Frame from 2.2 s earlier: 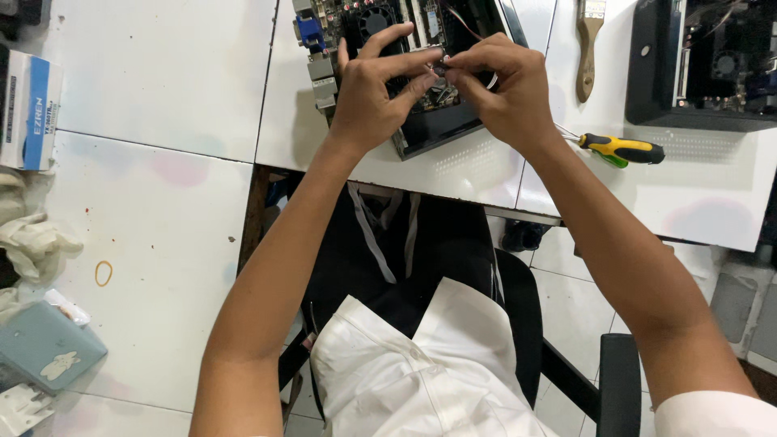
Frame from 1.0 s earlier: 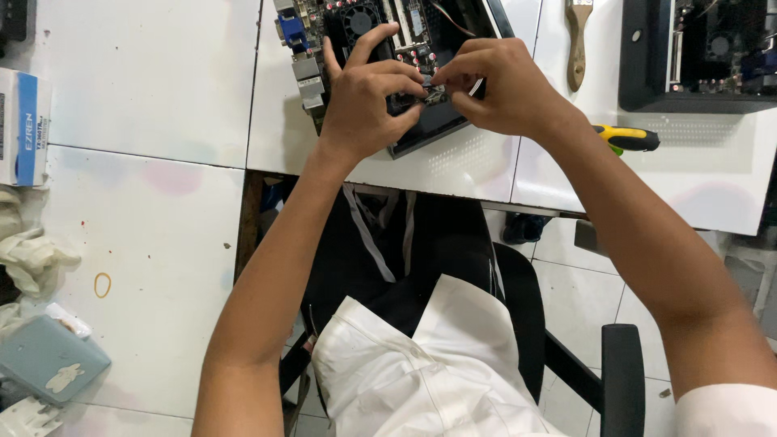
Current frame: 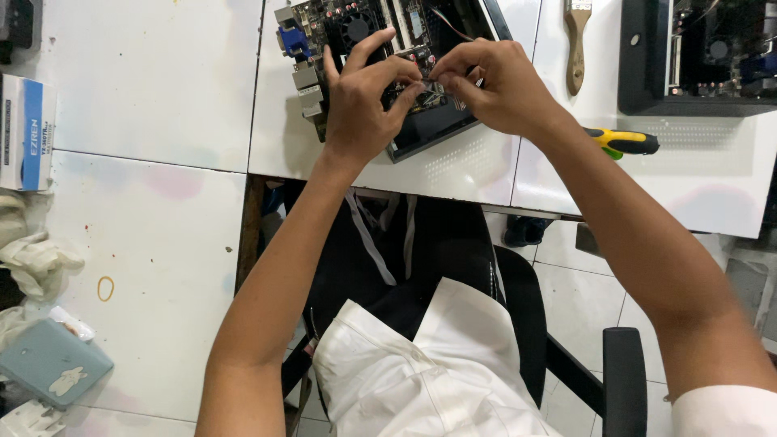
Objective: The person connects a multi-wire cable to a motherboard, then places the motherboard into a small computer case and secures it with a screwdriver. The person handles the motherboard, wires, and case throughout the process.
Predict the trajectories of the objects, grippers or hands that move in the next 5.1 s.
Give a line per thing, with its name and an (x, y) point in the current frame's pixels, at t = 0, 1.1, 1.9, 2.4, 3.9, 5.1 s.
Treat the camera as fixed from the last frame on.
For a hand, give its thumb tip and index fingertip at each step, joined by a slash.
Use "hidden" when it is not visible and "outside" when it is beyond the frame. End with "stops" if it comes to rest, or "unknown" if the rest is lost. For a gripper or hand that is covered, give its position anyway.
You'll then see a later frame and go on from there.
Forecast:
left hand: (422, 84)/(417, 82) (421, 71)/(419, 74) (433, 64)/(424, 69) (438, 79)/(429, 71) (432, 102)/(426, 104) (431, 104)/(423, 106)
right hand: (443, 79)/(432, 77) (431, 83)/(427, 65) (435, 69)/(435, 71) (442, 75)/(434, 63) (435, 85)/(434, 81) (447, 105)/(444, 102)

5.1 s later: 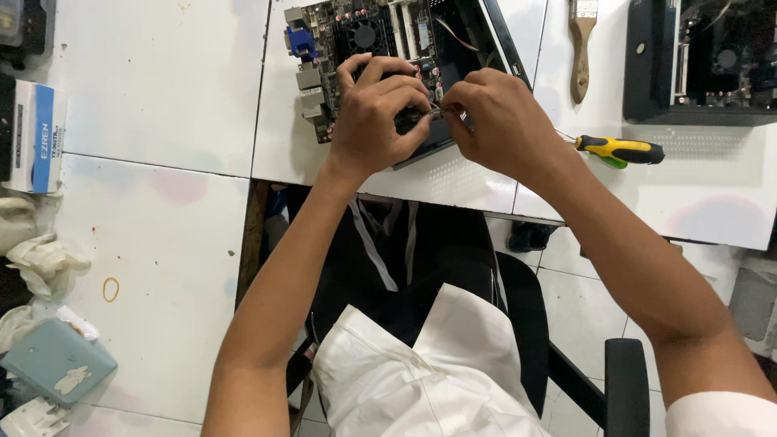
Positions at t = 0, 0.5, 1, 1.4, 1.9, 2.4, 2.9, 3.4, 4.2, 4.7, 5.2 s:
multi-wire cable: (442, 109) (442, 106) (444, 103) (453, 99) (454, 94) (451, 90) (455, 89) (454, 88) (446, 85) (448, 83) (453, 86)
left hand: (432, 113)/(424, 115) (434, 118)/(421, 117) (445, 118)/(436, 116) (444, 119)/(434, 113) (441, 117)/(431, 120) (436, 119)/(429, 122) (423, 119)/(431, 89) stops
right hand: (448, 113)/(445, 110) (447, 112)/(450, 118) (446, 110)/(445, 112) (452, 114)/(456, 111) (439, 116)/(435, 112) (440, 106)/(438, 113) (440, 106)/(439, 109) (436, 102)/(434, 107) (431, 100)/(431, 110) (423, 110)/(434, 113) (439, 117)/(433, 109)

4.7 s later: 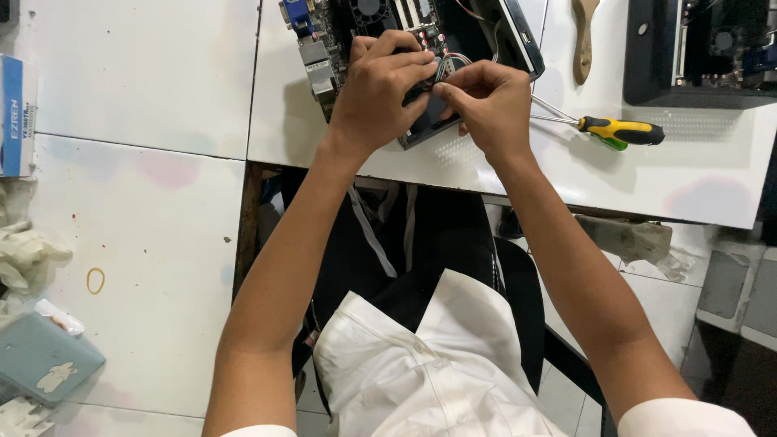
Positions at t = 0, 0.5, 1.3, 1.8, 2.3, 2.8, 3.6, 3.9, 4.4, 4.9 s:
motherboard with black fan: (367, 25) (366, 24) (366, 24) (363, 28) (363, 21) (363, 21) (362, 22) (364, 25) (367, 36) (363, 45)
small black computer case: (466, 49) (466, 49) (466, 49) (466, 49) (466, 49) (466, 49) (466, 49) (466, 49) (466, 49) (443, 59)
left hand: (435, 87)/(436, 67) (433, 88)/(437, 63) (418, 85)/(435, 64) (420, 81)/(433, 64) (441, 75)/(438, 65) (442, 78)/(431, 77) (444, 81)/(434, 77) (441, 77)/(437, 77) (364, 64)/(370, 47) (313, 59)/(288, 45)
right hand: (432, 87)/(443, 90) (450, 94)/(444, 85) (445, 95)/(444, 85) (443, 88)/(441, 83) (454, 92)/(463, 104) (454, 67)/(441, 65) (453, 74)/(442, 67) (449, 74)/(444, 60) (452, 92)/(449, 76) (506, 67)/(512, 38)

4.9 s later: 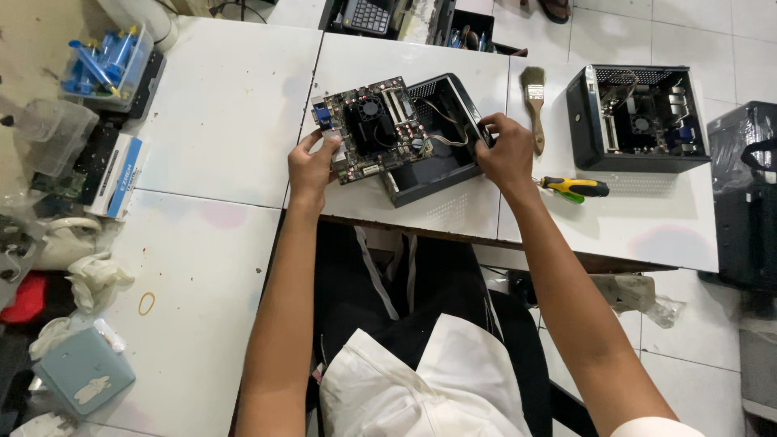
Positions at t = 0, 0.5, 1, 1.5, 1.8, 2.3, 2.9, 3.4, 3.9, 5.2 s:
motherboard with black fan: (374, 129) (349, 154) (346, 154) (346, 153) (346, 153) (349, 153) (349, 152) (346, 150) stops
small black computer case: (433, 140) (417, 162) stops
multi-wire cable: (448, 142) (426, 175) (430, 172) (426, 175) (424, 176) (414, 177) (387, 172) (381, 171) (378, 172) (366, 174)
left hand: (338, 136)/(322, 130) (318, 154)/(311, 150) (314, 163)/(315, 162) (314, 157)/(315, 156) (314, 156)/(315, 157) (316, 155)/(311, 153) (328, 154)/(309, 145) (323, 149)/(322, 148) stops
right hand: (478, 142)/(480, 123) (434, 134)/(434, 112) (451, 94)/(439, 99) (449, 117)/(433, 123) (437, 133)/(436, 136) (423, 150)/(418, 152) (396, 176)/(392, 174) (398, 185)/(403, 187) stops

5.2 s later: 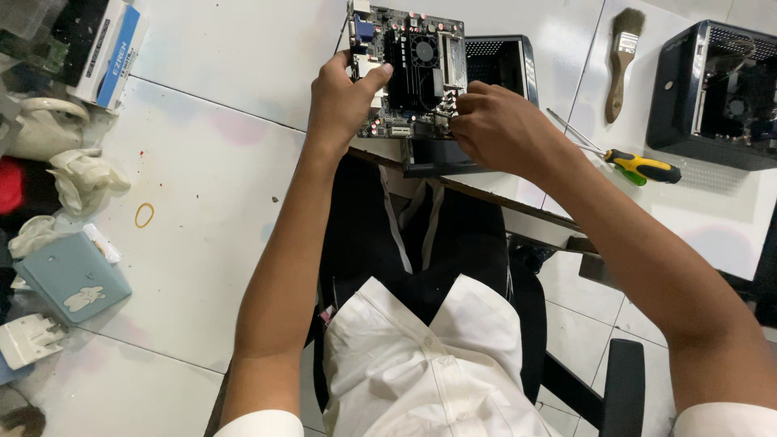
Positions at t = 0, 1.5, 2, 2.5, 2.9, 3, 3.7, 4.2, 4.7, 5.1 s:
motherboard with black fan: (408, 73) (402, 80) (403, 87) (435, 52) (470, 96) (468, 95) (466, 107) (468, 106) (471, 106) (461, 110)
small black computer case: (470, 107) (470, 107) (470, 107) (465, 109) (465, 108) (464, 108) (457, 107) (456, 105) stops
multi-wire cable: (449, 113) (419, 118) (571, 130) stops
left hand: (387, 66)/(378, 64) (377, 78)/(374, 76) (372, 85)/(371, 82) (411, 55)/(377, 50) (454, 86)/(420, 67) (452, 86)/(420, 70) (453, 100)/(429, 92) (454, 88)/(421, 99) (434, 93)/(421, 110) (443, 109)/(439, 107)
right hand: (452, 134)/(461, 138) (444, 144)/(451, 150) (488, 115)/(493, 76) (535, 107)/(533, 89) (545, 91)/(539, 74) (541, 91)/(536, 75) (535, 85)/(527, 77) (537, 87)/(531, 81) stops

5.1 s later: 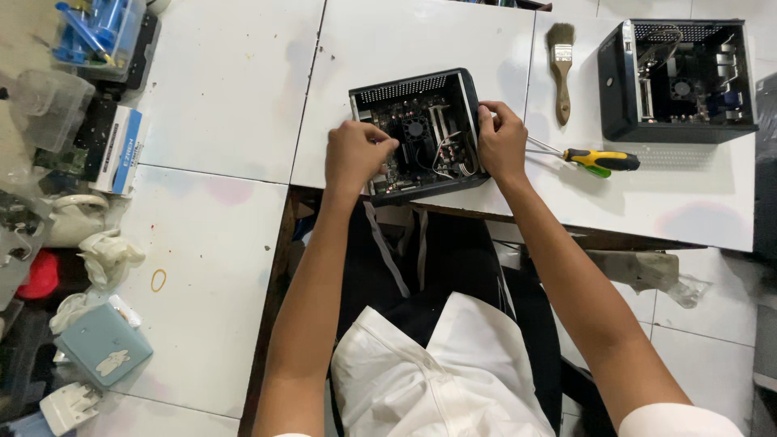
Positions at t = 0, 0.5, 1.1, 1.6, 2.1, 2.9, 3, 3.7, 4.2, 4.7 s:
motherboard with black fan: (412, 142) (413, 144) (400, 137) (391, 152) (391, 154) (388, 153) (389, 153) (383, 157) stops
small black computer case: (418, 137) (420, 136) (405, 135) (391, 153) (393, 156) (393, 156) (393, 156) (385, 161) stops
left hand: (395, 145)/(392, 143) (395, 157)/(354, 127) (357, 150)/(346, 97) (363, 128)/(367, 94) (374, 125)/(361, 100) (380, 116)/(349, 109) (380, 117)/(348, 111) (364, 128)/(363, 102) (366, 129)/(378, 92) (366, 126)/(379, 95)
right hand: (482, 108)/(477, 106) (484, 109)/(479, 108) (467, 95)/(485, 58) (430, 113)/(422, 71) (413, 99)/(404, 87) (408, 101)/(402, 84) (409, 102)/(404, 85) (417, 112)/(407, 96) (415, 115)/(401, 98) (401, 118)/(397, 104)

